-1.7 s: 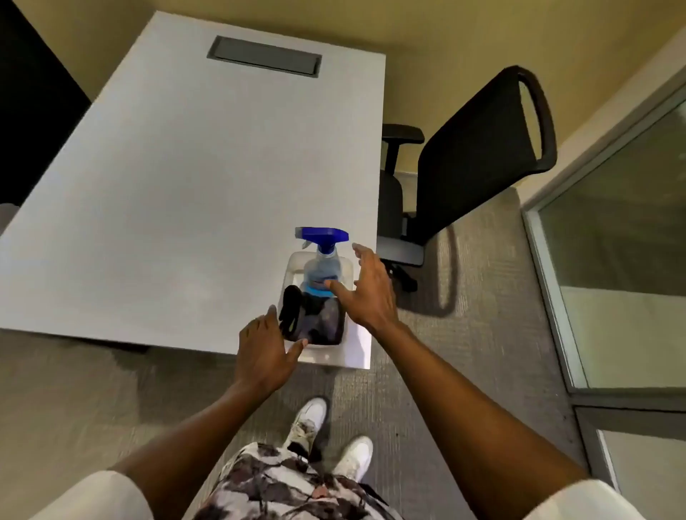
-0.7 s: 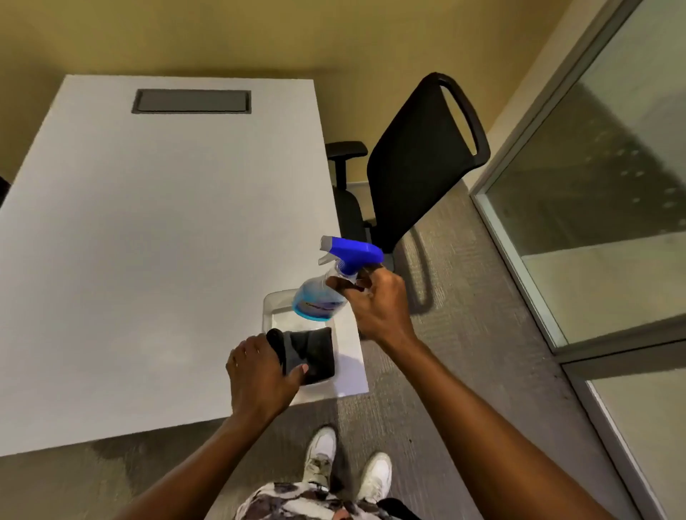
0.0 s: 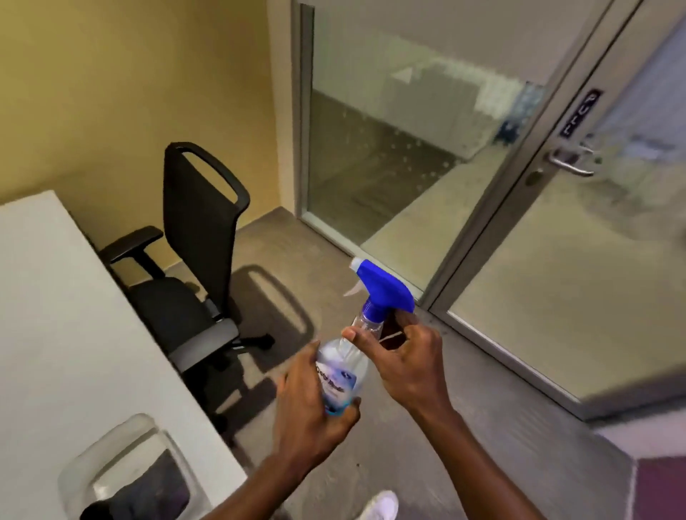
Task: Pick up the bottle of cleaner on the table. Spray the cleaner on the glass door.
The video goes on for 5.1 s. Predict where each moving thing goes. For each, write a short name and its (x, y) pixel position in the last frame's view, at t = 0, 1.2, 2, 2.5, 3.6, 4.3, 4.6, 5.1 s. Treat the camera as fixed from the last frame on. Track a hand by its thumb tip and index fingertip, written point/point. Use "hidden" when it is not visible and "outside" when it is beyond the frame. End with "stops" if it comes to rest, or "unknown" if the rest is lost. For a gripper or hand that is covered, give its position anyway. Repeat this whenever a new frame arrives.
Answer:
clear spray bottle with blue trigger: (357, 341) outside outside outside outside outside (556, 161) (433, 198)
left hand: (358, 405)/(327, 344) outside outside outside outside (673, 203)/(654, 164) (547, 214)/(525, 176) (439, 249)/(405, 211)
right hand: (353, 327)/(370, 318) outside outside outside outside outside (547, 156)/(553, 149) (425, 198)/(427, 188)

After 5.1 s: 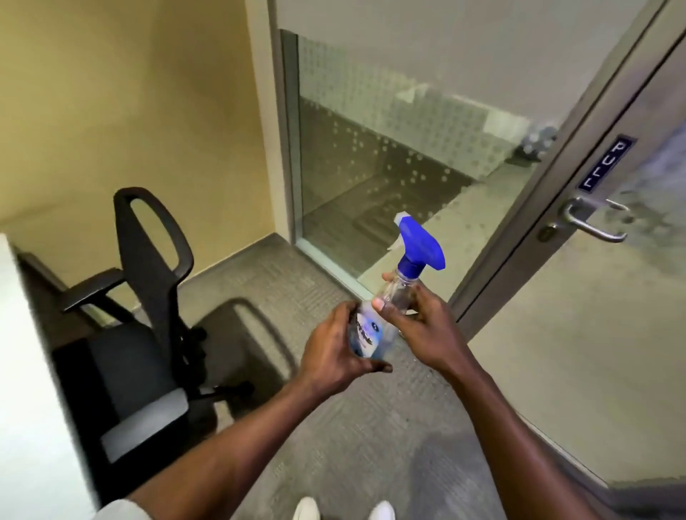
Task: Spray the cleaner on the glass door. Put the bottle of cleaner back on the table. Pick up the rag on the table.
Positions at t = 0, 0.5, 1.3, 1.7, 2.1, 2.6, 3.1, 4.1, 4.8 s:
clear spray bottle with blue trigger: (390, 297) (290, 335) outside outside outside outside outside outside outside
left hand: (397, 367)/(360, 303) (317, 407)/(263, 361) outside outside outside outside outside outside outside
right hand: (376, 301)/(382, 282) (271, 355)/(274, 340) outside outside outside outside outside outside outside

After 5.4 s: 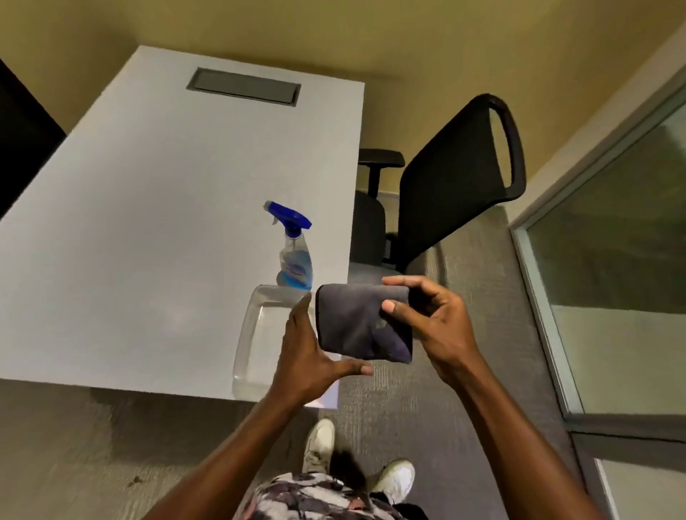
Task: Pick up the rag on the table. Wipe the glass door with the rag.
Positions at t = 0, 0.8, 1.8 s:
dark gray folded rag: (363, 323) outside outside
left hand: (364, 360)/(327, 302) outside outside
right hand: (389, 305)/(390, 283) outside outside

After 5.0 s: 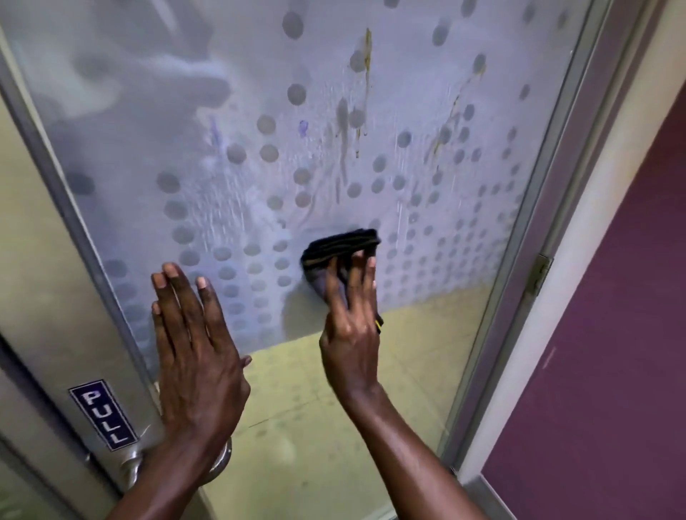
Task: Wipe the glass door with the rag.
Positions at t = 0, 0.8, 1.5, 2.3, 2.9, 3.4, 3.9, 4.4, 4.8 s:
dark gray folded rag: (344, 273) (404, 227) (402, 231) (442, 244) (451, 216) (440, 198) (483, 121) (519, 52) (455, 167)
left hand: (243, 356)/(190, 276) (308, 350)/(285, 276) (333, 341)/(321, 276) (384, 312)/(364, 250) (373, 310)/(365, 243) (368, 304)/(365, 245) (353, 320)/(341, 253) (344, 322)/(327, 256) (340, 320)/(308, 261)
right hand: (357, 322)/(340, 263) (392, 275)/(402, 217) (406, 276)/(402, 217) (446, 289)/(443, 236) (453, 262)/(454, 205) (449, 244)/(437, 188) (472, 176)/(485, 112) (500, 113)/(521, 39) (454, 218)/(456, 156)

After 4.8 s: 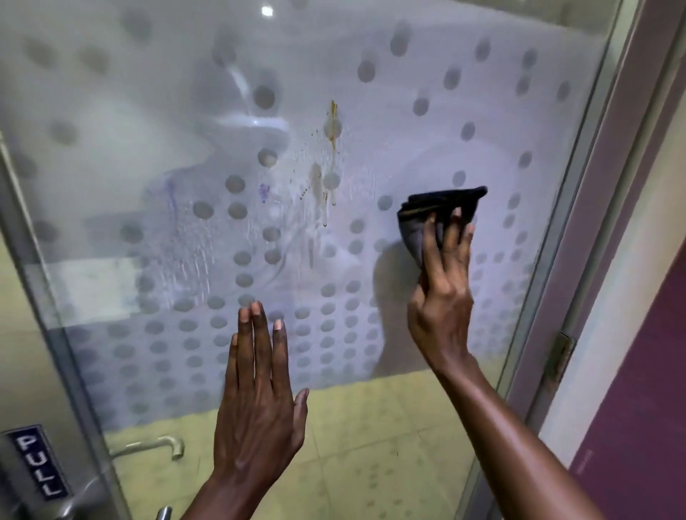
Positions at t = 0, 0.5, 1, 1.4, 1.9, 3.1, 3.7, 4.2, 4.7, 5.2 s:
dark gray folded rag: (437, 233) (369, 238) (330, 142) (367, 114) (262, 232) (136, 310) (112, 269) (134, 137) (344, 80) (306, 144)
left hand: (301, 388)/(269, 320) (271, 388)/(229, 325) (240, 388)/(187, 327) (212, 388)/(146, 325) (184, 385)/(103, 325) (145, 401)/(48, 334) (156, 406)/(92, 334) (226, 404)/(165, 313) (290, 391)/(267, 310) (302, 380)/(283, 305)
right hand: (437, 287)/(437, 222) (379, 293)/(361, 223) (340, 215)/(314, 127) (368, 192)/(360, 97) (295, 286)/(237, 213) (160, 371)/(104, 291) (117, 302)/(96, 251) (162, 226)/(103, 112) (362, 168)/(341, 60) (301, 196)/(291, 125)

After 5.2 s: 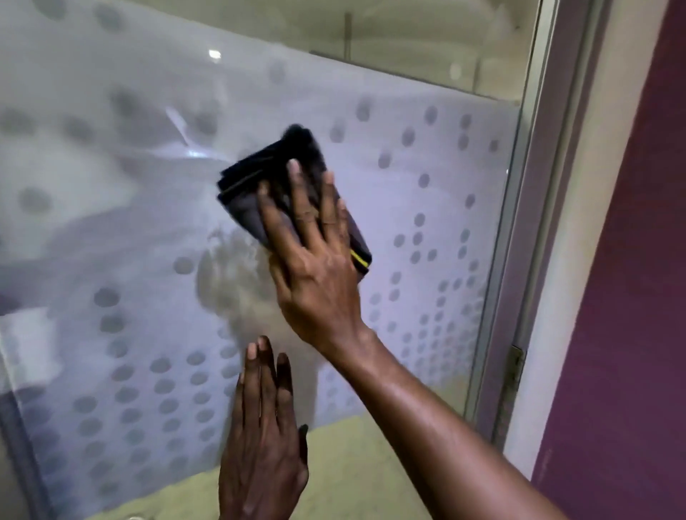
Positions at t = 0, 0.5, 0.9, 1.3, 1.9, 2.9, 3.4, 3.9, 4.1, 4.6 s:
dark gray folded rag: (293, 202) (489, 180) (367, 243) (487, 228) (356, 304) (250, 379) (313, 198) (205, 254) (153, 128) (128, 398)
left hand: (293, 427)/(271, 352) (321, 426)/(311, 353) (307, 440)/(305, 359) (328, 445)/(306, 363) (270, 473)/(232, 390) (179, 476)/(92, 420) (161, 482)/(87, 423) (138, 483)/(28, 416) (137, 488)/(24, 414) (105, 518)/(27, 436)
right hand: (288, 247)/(279, 186) (466, 204)/(491, 166) (366, 278)/(357, 229) (466, 252)/(489, 217) (376, 336)/(345, 295) (277, 398)/(223, 378) (300, 269)/(303, 180) (238, 288)/(177, 239) (190, 200)/(121, 102) (147, 432)/(88, 389)

